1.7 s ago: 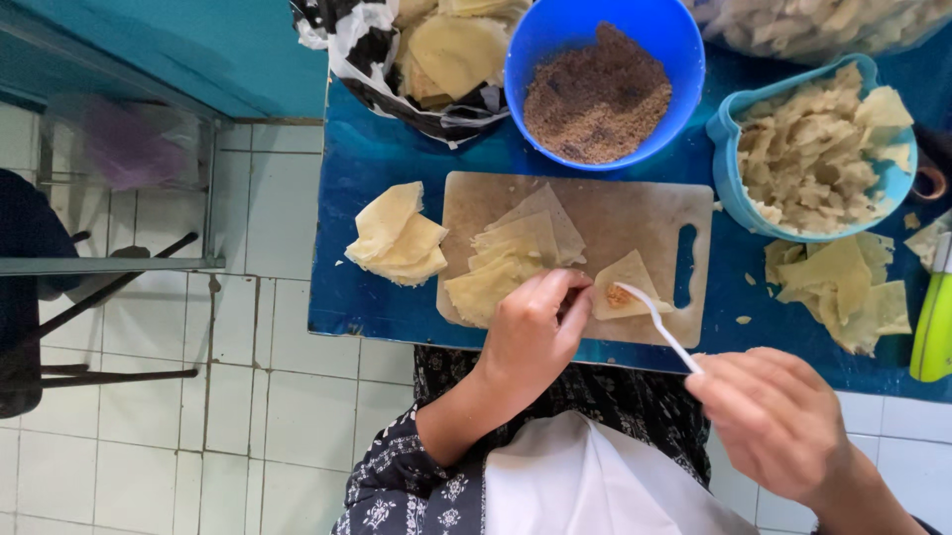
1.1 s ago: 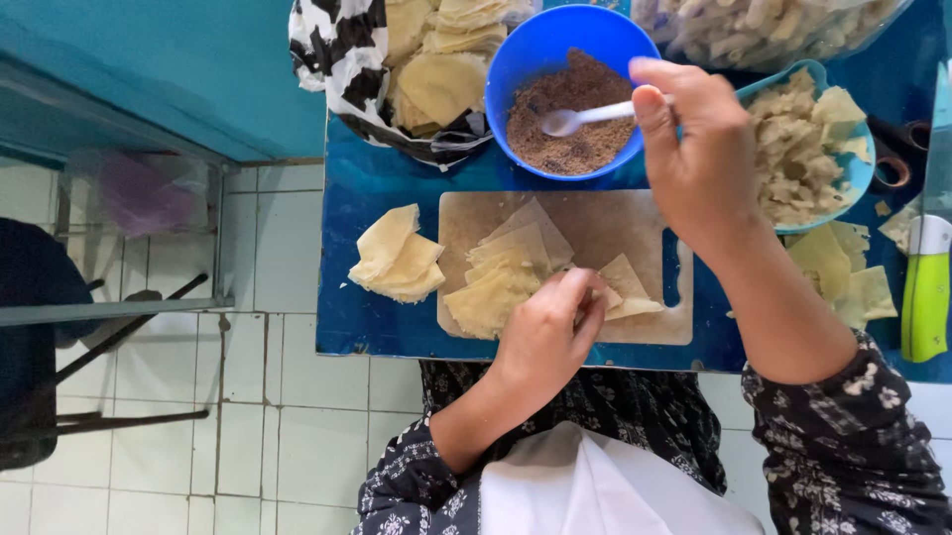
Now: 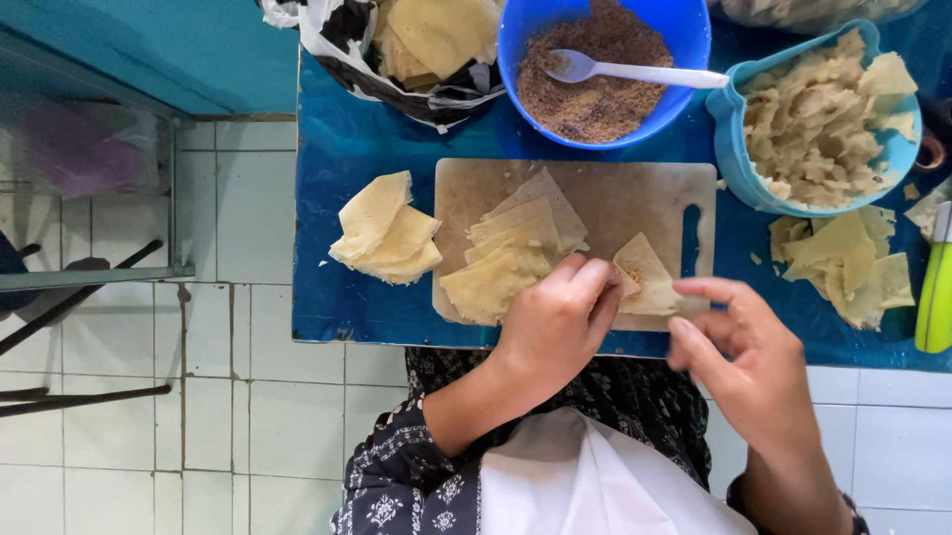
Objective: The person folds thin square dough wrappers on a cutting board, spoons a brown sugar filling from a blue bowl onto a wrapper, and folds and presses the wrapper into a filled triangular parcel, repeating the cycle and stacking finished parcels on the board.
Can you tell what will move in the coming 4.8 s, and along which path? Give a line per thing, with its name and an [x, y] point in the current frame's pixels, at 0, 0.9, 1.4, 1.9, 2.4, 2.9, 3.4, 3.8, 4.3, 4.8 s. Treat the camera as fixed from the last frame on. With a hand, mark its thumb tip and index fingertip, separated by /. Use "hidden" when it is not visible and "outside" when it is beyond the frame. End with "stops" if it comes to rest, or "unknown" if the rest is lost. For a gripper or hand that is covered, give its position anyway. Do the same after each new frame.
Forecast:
thin dough wrapper: [646, 279] [636, 274] [635, 269] [640, 261] [637, 254] [643, 249] [645, 245] [643, 244] [653, 197] hidden
left hand: [617, 289]/[612, 284] [622, 296]/[615, 272] [605, 316]/[621, 294] [624, 287]/[617, 278] [606, 291]/[619, 274] [608, 271]/[610, 259] [623, 275]/[643, 252] [617, 270]/[637, 226] [533, 247]/[523, 177] [491, 234]/[488, 221]
right hand: [684, 324]/[688, 288] [654, 297]/[676, 267] [652, 322]/[646, 293] [644, 296]/[650, 285] [634, 296]/[640, 281] [640, 284]/[646, 266] [644, 277]/[653, 256] [646, 259]/[654, 230] [675, 196]/[681, 174] unknown

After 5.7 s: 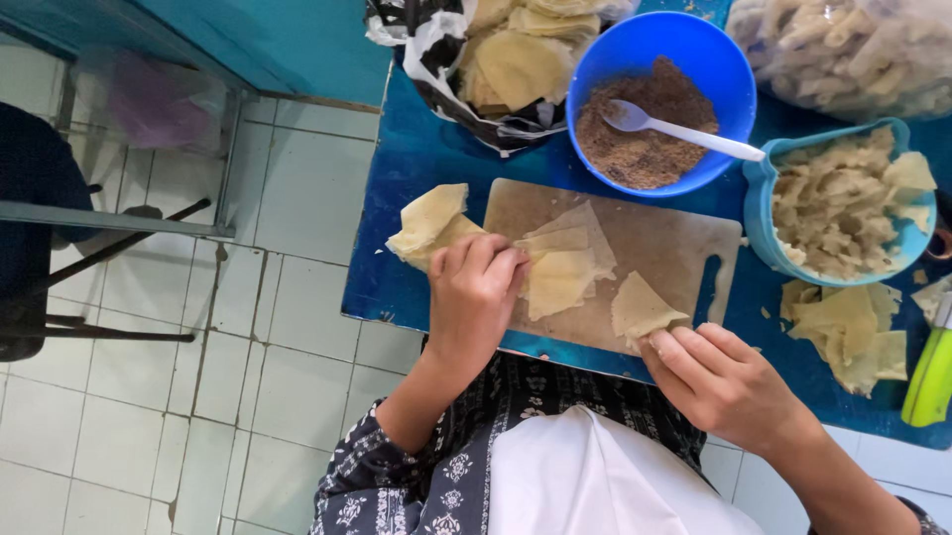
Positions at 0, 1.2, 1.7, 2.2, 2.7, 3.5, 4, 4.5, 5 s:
white plastic spoon: [681, 132] [680, 128] [639, 144] [744, 182] [716, 322] [671, 146] [658, 145] stops
thin dough wrapper: [641, 309] [679, 318] [682, 291] [660, 294] [655, 296] [670, 299] [659, 291] [659, 290] [651, 287]
left hand: [521, 269]/[522, 252] [662, 307]/[660, 289] [662, 291]/[654, 279] [606, 300]/[622, 286] [621, 299]/[627, 264] [649, 306]/[655, 278] [638, 313]/[635, 299] [637, 312]/[645, 290] [619, 331]/[634, 310]
right hand: [664, 361]/[648, 342] [730, 139]/[755, 125] [668, 143]/[657, 134] [830, 198]/[798, 188] [781, 356]/[767, 340] [731, 184]/[737, 161] [685, 317]/[702, 317] [675, 317]/[669, 301] [672, 336]/[663, 313]

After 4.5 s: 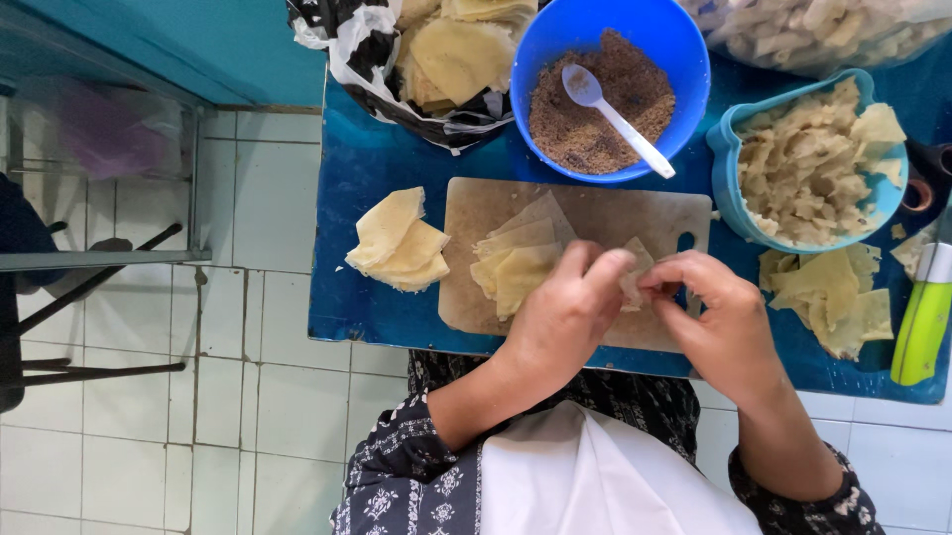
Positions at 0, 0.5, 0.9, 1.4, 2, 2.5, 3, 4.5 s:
left hand: [615, 298]/[620, 275] [599, 320]/[611, 296] [622, 291]/[612, 284] [600, 299]/[609, 277] [598, 285]/[604, 278] [611, 295]/[634, 263] [601, 287]/[615, 264] [484, 258]/[477, 246]
right hand: [655, 298]/[647, 282] [654, 318]/[642, 295] [645, 293]/[650, 284] [636, 299]/[641, 284] [645, 297]/[653, 281] [637, 291]/[640, 277] [634, 289]/[643, 272] [693, 219]/[694, 177]

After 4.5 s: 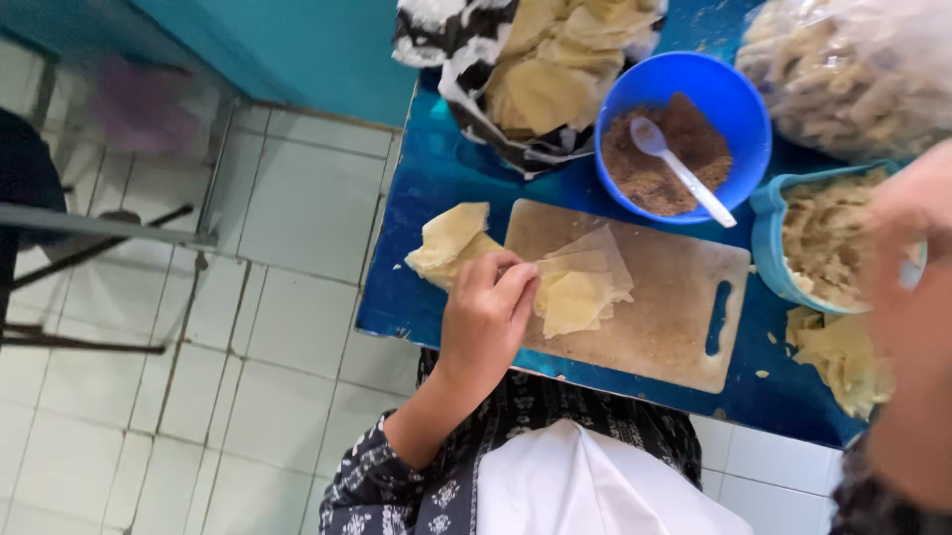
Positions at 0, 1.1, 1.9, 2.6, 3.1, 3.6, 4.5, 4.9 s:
white plastic spoon: [681, 171] [681, 171] [678, 176] [686, 167] [766, 296] [671, 369] [689, 175] [689, 175]
thin dough wrapper: [573, 303] [670, 332] stops
left hand: [536, 281]/[533, 269] [639, 365]/[647, 339] [628, 340]/[621, 314] [642, 337]/[640, 320] [623, 331]/[624, 308] [629, 336]/[637, 306] [643, 341]/[645, 331] [643, 343]/[645, 332]
right hand: [752, 270]/[760, 233] [691, 355]/[695, 338] [695, 209]/[719, 190] [749, 157]/[720, 163] [856, 314]/[817, 305] [703, 436]/[700, 426] [690, 344]/[711, 341] [683, 349]/[699, 350]

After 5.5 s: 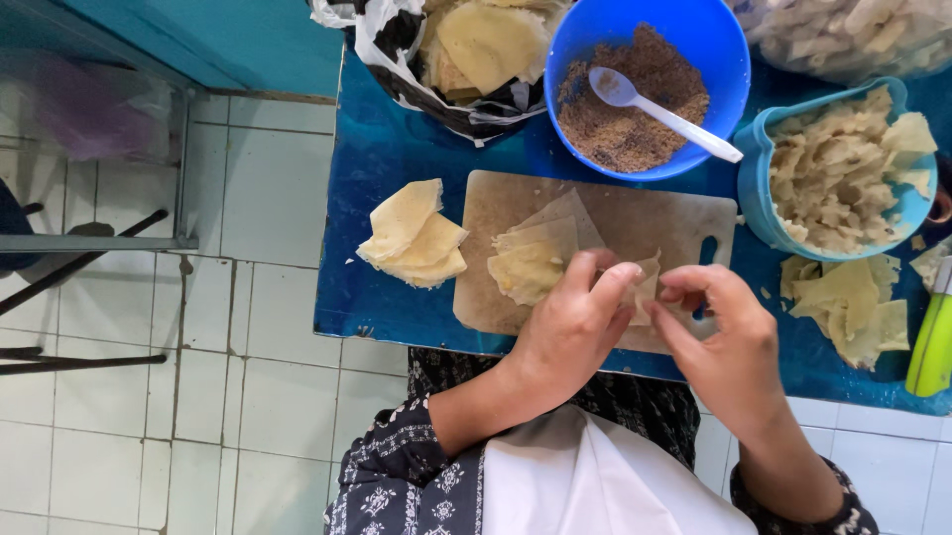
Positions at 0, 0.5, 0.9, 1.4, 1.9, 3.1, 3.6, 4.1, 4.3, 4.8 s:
thin dough wrapper: [643, 288] [641, 288] [643, 282] [641, 281] [642, 292] [639, 310] [650, 262] hidden hidden hidden
thin dough wrapper: hidden hidden hidden hidden hidden hidden [549, 265] [549, 265] [550, 262] [619, 308]
left hand: [626, 311]/[633, 272] [609, 329]/[628, 305] [612, 323]/[625, 305] [607, 315]/[620, 302] [623, 312]/[608, 301] [617, 333]/[629, 285] [536, 285]/[527, 226] [495, 262]/[489, 239] [516, 243]/[510, 233] [505, 243]/[504, 225]
right hand: [656, 305]/[671, 281] [673, 334]/[660, 310] [651, 307]/[662, 304] [645, 309]/[650, 301] [638, 328]/[645, 310] [642, 332]/[648, 298] [666, 273]/[674, 256] [775, 141]/[784, 77] [592, 337]/[567, 303] [673, 351]/[655, 337]

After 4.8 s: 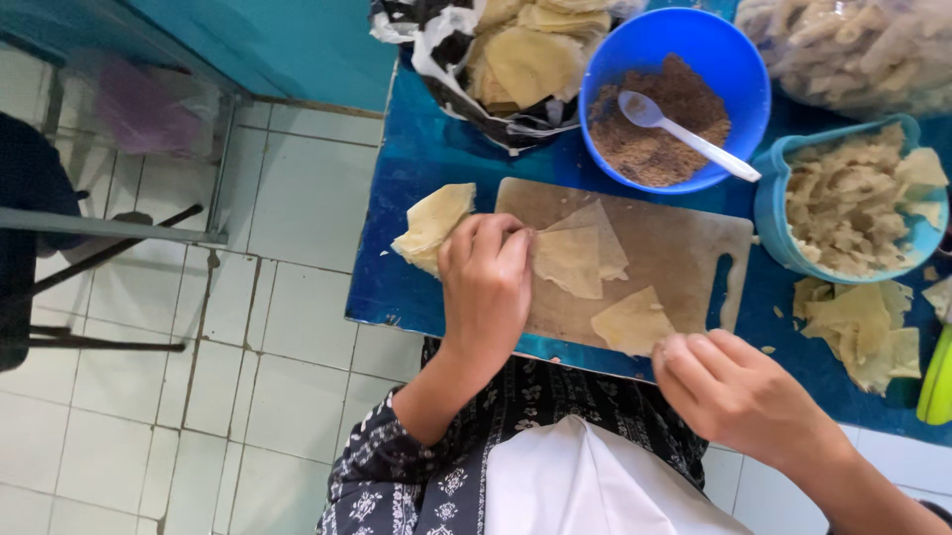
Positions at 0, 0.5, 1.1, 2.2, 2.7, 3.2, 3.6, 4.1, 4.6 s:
white plastic spoon: [687, 137] [687, 137] [687, 137] [663, 135] [746, 149] [749, 326] [712, 378] [712, 387] [778, 320]
thin dough wrapper: [634, 322] [644, 326] [649, 327] [656, 329] [651, 327] [649, 329] [646, 328] [648, 329] [656, 330]
left hand: [529, 250]/[529, 232] [614, 334]/[610, 309] [621, 331]/[611, 329] [623, 332]/[630, 298] [620, 334]/[623, 319] [613, 333]/[615, 305] [618, 336]/[624, 309] [617, 338]/[626, 304] [626, 339]/[638, 302]
right hand: [685, 366]/[668, 350] [720, 353]/[694, 315] [738, 340]/[712, 313] [658, 129]/[662, 130] [820, 147]/[777, 153] [823, 346]/[788, 348] [762, 417]/[746, 393] [754, 431]/[747, 405] [864, 343]/[825, 345]

